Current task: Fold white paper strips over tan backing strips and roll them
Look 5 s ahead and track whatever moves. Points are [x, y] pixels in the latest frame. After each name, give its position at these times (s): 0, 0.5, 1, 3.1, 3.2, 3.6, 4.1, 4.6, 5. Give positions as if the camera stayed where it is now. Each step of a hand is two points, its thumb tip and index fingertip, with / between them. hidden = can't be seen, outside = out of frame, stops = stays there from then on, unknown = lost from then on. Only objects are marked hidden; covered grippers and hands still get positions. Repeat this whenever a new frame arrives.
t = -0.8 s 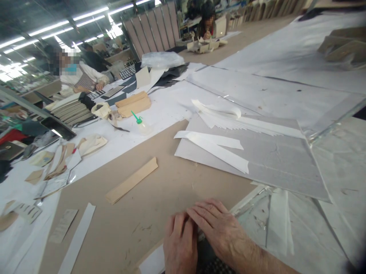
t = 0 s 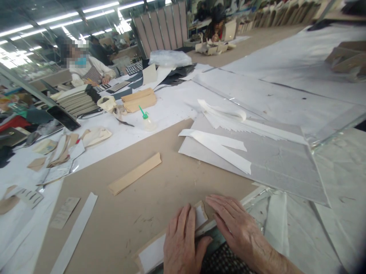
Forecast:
tan strip with white paper lining: [170, 240] [204, 246] outside [177, 216] [179, 212] [179, 213] [173, 219] outside outside
left hand: [204, 233]/[195, 210] [203, 249]/[202, 241] outside [133, 233]/[140, 236] [135, 236]/[141, 234] [135, 231]/[143, 230] [138, 238]/[143, 244] outside outside
right hand: [219, 214]/[205, 201] [222, 252]/[211, 231] outside unknown

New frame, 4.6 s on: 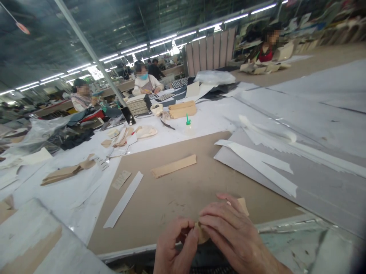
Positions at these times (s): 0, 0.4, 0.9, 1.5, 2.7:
tan strip with white paper lining: [205, 231] [215, 241] [222, 263] [224, 257] [228, 234]
left hand: [199, 227]/[199, 236] [209, 238]/[209, 249] [210, 245]/[208, 242] [212, 239]/[208, 236] [217, 231]/[225, 227]
right hand: [210, 222]/[200, 224] [218, 238]/[213, 244] [216, 234]/[214, 242] [223, 228]/[218, 240] [232, 237]/[223, 238]

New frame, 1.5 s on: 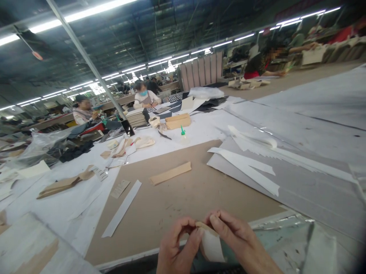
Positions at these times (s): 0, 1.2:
tan strip with white paper lining: [210, 243] [214, 224]
left hand: [200, 228]/[199, 228] [205, 223]/[211, 218]
right hand: [208, 217]/[206, 231] [217, 226]/[210, 228]

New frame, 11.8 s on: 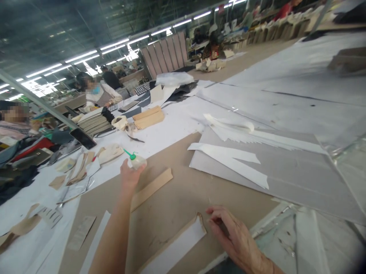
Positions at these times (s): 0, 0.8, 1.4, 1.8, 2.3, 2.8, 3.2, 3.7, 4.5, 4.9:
tan strip with white paper lining: [174, 247] [176, 258] outside outside outside outside outside outside outside outside
left hand: [142, 162]/[133, 158] [195, 221]/[200, 223] [221, 258]/[219, 260] [230, 271]/[222, 272] [230, 270]/[230, 267] outside/[238, 272] [235, 268]/[237, 270] [233, 262]/[234, 265] [235, 264]/[239, 268] [236, 266]/[240, 270]
right hand: [214, 221]/[212, 222] [213, 231]/[210, 220] [231, 262]/[228, 248] [245, 273]/[240, 268] [254, 273]/[239, 269] outside [257, 268]/outside [252, 255]/[248, 263] [258, 271]/[241, 264] [257, 260]/[244, 257]

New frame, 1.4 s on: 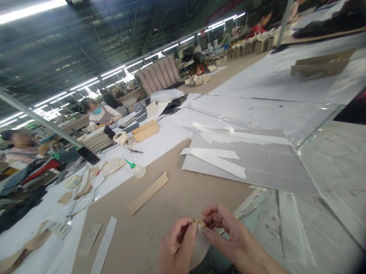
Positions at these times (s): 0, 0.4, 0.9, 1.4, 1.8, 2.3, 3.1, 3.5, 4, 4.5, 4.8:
tan strip with white paper lining: [200, 244] [201, 251] [206, 247] [210, 245] [212, 251] [214, 248] [214, 247] [217, 246] [214, 243] [218, 237] [218, 238]
left hand: [196, 224]/[199, 229] [199, 227]/[199, 236] [201, 230]/[205, 232] [207, 234]/[211, 235] [207, 230]/[211, 234] [207, 227]/[210, 232] [207, 228]/[213, 233] [209, 230]/[215, 236] [209, 226]/[211, 238] unknown
right hand: [204, 226]/[204, 219] [213, 231]/[207, 226] [216, 227]/[204, 224] [217, 233]/[209, 235] [221, 226]/[213, 229] [219, 219]/[216, 225] [220, 227]/[210, 226] [222, 222]/[210, 218] [220, 205]/[213, 212] [218, 217]/[214, 214] [218, 217]/[215, 213]

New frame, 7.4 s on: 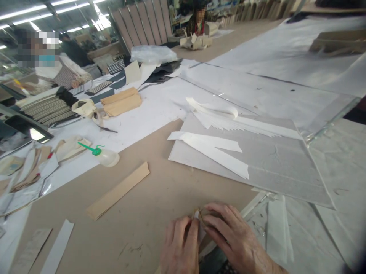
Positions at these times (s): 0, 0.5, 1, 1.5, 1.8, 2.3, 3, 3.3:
right hand: [209, 226]/[202, 221] [207, 223]/[197, 217] [208, 221]/[197, 216] [206, 215]/[198, 211] [204, 216]/[197, 213] [206, 216]/[197, 210] [201, 212]/[194, 211] [200, 213]/[192, 211]

